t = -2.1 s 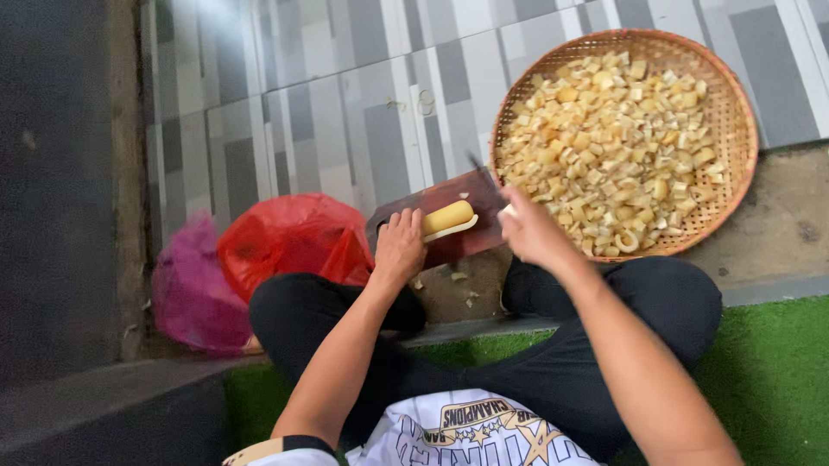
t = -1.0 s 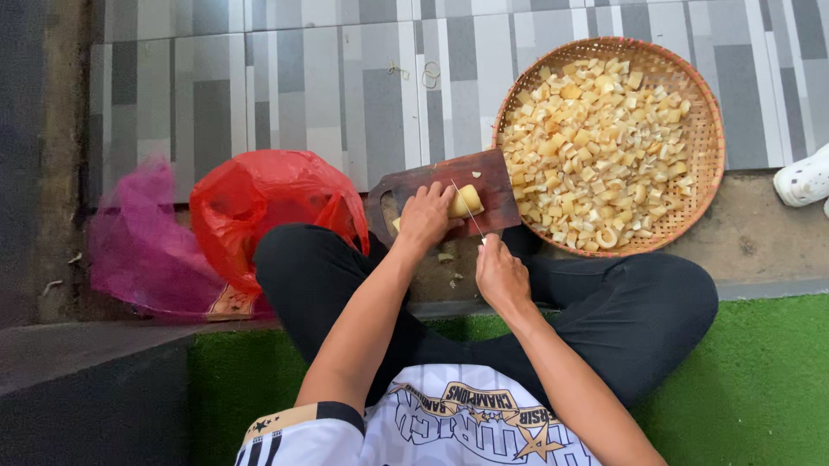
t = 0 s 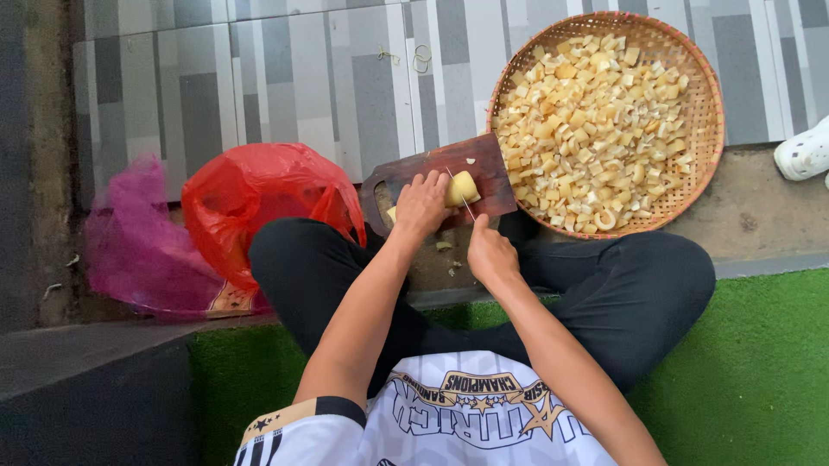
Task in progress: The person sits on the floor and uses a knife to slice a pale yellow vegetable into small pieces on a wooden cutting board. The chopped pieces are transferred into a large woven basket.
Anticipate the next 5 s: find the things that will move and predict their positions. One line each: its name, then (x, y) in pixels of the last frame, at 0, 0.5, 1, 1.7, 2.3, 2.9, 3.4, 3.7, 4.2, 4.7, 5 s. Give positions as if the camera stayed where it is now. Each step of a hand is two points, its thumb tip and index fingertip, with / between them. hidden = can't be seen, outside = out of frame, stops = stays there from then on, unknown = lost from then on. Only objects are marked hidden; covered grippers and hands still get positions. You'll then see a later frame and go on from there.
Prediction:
knife with white handle: (468, 207) (468, 207) (505, 190) (460, 196) (462, 202) (466, 210) (483, 200) (463, 198) (462, 199) (464, 213) (463, 212)
pale yellow vegetable ring: hidden hidden (547, 158) (546, 189) stops
left hand: (453, 213)/(445, 182) (456, 214)/(441, 178) (447, 218)/(434, 188) (452, 213)/(438, 187) (451, 212)/(437, 187) (451, 216)/(457, 163) (453, 217)/(444, 183) (455, 216)/(442, 189) (455, 215)/(441, 187) (455, 216)/(447, 172) (453, 217)/(456, 172)
right hand: (481, 239)/(486, 229) (474, 234)/(483, 232) (504, 209)/(512, 205) (465, 222)/(477, 221) (470, 226)/(478, 226) (472, 234)/(479, 233) (482, 218)/(493, 218) (467, 222)/(479, 223) (467, 226)/(477, 226) (473, 237)/(478, 232) (473, 239)/(478, 231)

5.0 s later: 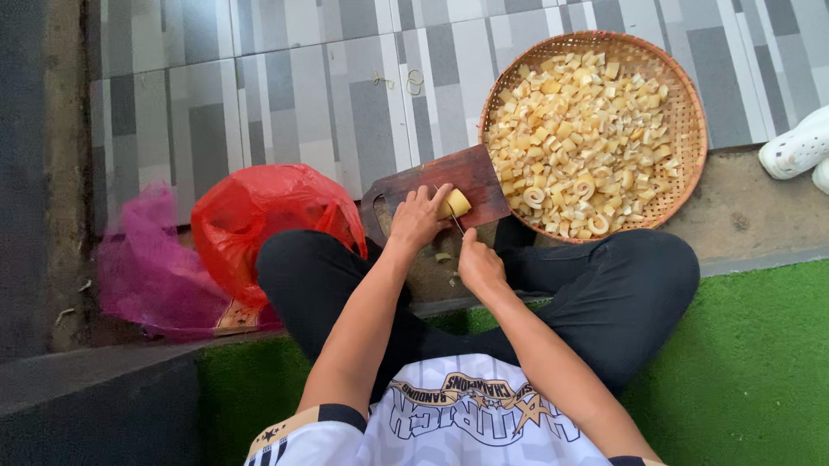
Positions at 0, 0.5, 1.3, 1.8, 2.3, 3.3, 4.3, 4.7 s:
knife with white handle: (457, 223) (518, 197) (457, 209) (458, 209) (458, 214) (458, 222) (449, 211) (444, 212)
pale yellow vegetable ring: hidden (547, 178) (566, 201) stops
left hand: (448, 228)/(449, 184) (435, 234)/(419, 205) (442, 220)/(435, 194) (440, 221)/(435, 193) (441, 222)/(438, 185) (441, 221)/(456, 190) (439, 219)/(430, 197) (437, 220)/(427, 197)
right hand: (468, 248)/(473, 241) (510, 219)/(522, 218) (463, 233)/(474, 235) (463, 233)/(474, 234) (467, 241)/(473, 236) (468, 252)/(471, 237) (454, 234)/(464, 235) (452, 239)/(462, 236)

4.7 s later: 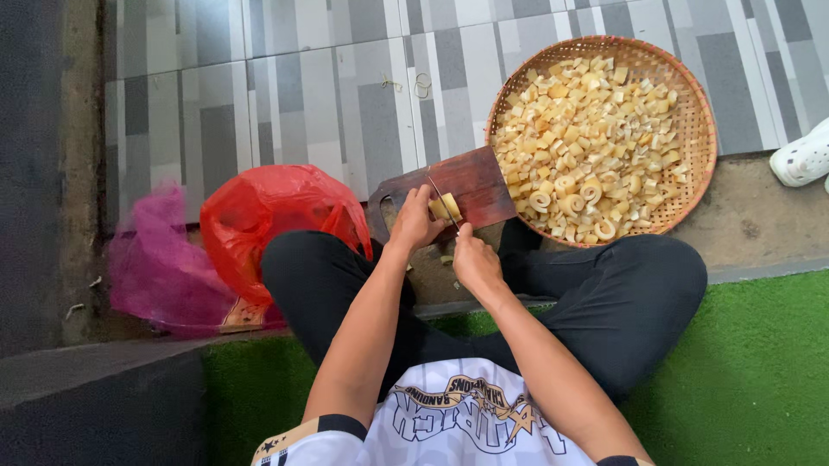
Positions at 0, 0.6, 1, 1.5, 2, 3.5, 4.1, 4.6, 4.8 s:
left hand: (442, 222)/(432, 199) (442, 224)/(432, 194) (439, 214)/(449, 183) (438, 205)/(448, 184) (445, 209)/(448, 186) (438, 207)/(439, 194) (432, 207)/(428, 196) (435, 205)/(428, 197) (430, 206)/(421, 197)
right hand: (457, 240)/(467, 238) (461, 247)/(467, 240) (463, 251)/(467, 241) (464, 248)/(469, 243) stops

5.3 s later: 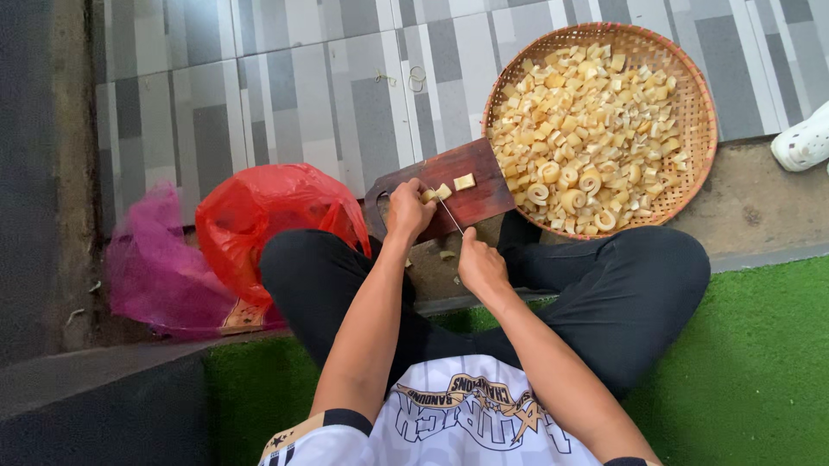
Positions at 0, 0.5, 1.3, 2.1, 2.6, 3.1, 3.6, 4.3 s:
knife with white handle: (455, 220) (468, 213) (448, 224) (483, 216) (606, 150) (594, 133) (590, 126) (492, 198)
long pale yellow vegetable roll: (427, 197) (429, 199) (430, 199) (459, 186) hidden hidden hidden hidden
pale yellow vegetable ring: (548, 172) (548, 172) (548, 172) (548, 172) (548, 172) hidden hidden (442, 201)
left hand: (433, 201)/(423, 191) (430, 202)/(422, 195) (429, 205)/(421, 202) (450, 194)/(456, 178) (552, 179)/(553, 162) (555, 215)/(553, 197) (576, 196)/(567, 180) (439, 229)/(439, 187)
right hand: (470, 252)/(473, 242) (475, 242)/(484, 235) (457, 250)/(465, 247) (496, 236)/(504, 233) (619, 184)/(621, 183) (607, 164)/(612, 166) (600, 155)/(608, 158) (508, 217)/(512, 214)

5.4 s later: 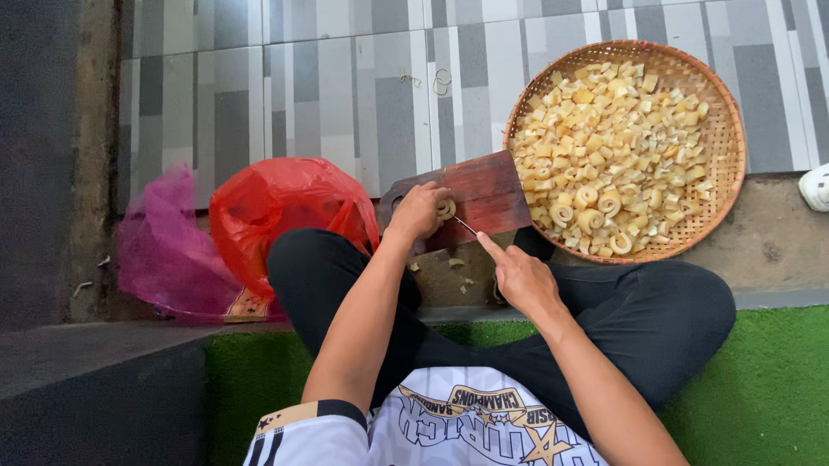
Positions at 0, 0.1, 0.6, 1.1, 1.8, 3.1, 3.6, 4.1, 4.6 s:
knife with white handle: (468, 227) (466, 226) (470, 228) (485, 220) (469, 225) (469, 225) (465, 226) (467, 224) (483, 216)
left hand: (436, 220)/(450, 193) (437, 220)/(451, 194) (443, 230)/(460, 197) (448, 224)/(445, 197) (446, 218)/(447, 193) (443, 226)/(442, 199) (442, 216)/(436, 202) (444, 216)/(436, 197) (440, 219)/(449, 203)
right hand: (502, 268)/(482, 233) (499, 266)/(479, 233) (494, 263)/(483, 229) (505, 255)/(495, 221) (500, 266)/(483, 230) (497, 261)/(482, 227) (495, 266)/(478, 230) (492, 261)/(478, 227) (505, 254)/(495, 219)

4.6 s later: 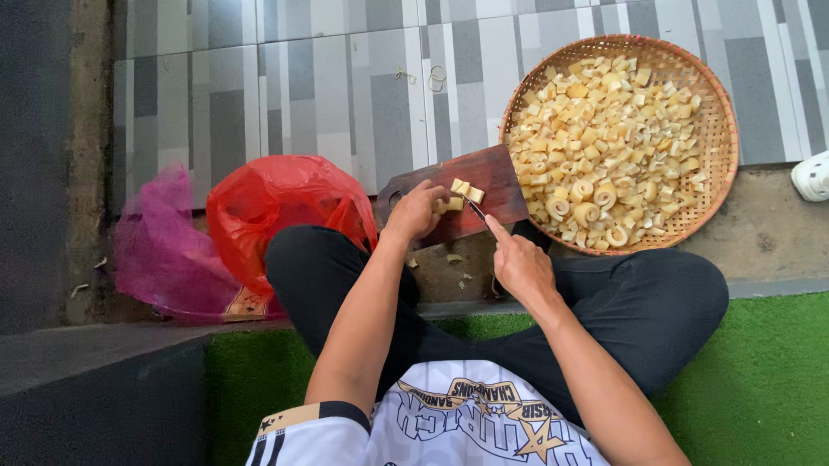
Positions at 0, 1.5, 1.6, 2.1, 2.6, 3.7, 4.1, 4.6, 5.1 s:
knife with white handle: (478, 211) (459, 223) (461, 223) (498, 220) (525, 211) (655, 144) (657, 135) (603, 140) (485, 194)
pale yellow vegetable ring: (558, 206) (558, 206) (558, 206) (558, 206) (558, 206) (566, 215) (562, 226) (500, 210) (462, 201)
pale yellow vegetable ring: (440, 206) (442, 204) (443, 204) (442, 210) (490, 191) hidden hidden hidden hidden
left hand: (436, 216)/(445, 199) (439, 203)/(431, 201) (437, 204)/(429, 201) (436, 224)/(437, 185) (491, 210)/(484, 168) (570, 237)/(573, 225) (576, 258)/(576, 235) (494, 222)/(500, 191) (464, 215)/(456, 187)
right hand: (501, 249)/(491, 214) (484, 260)/(469, 225) (483, 257)/(470, 222) (511, 248)/(508, 214) (525, 238)/(535, 216) (665, 169)/(663, 151) (666, 162)/(666, 143) (618, 165)/(608, 135) (495, 220)/(496, 198)

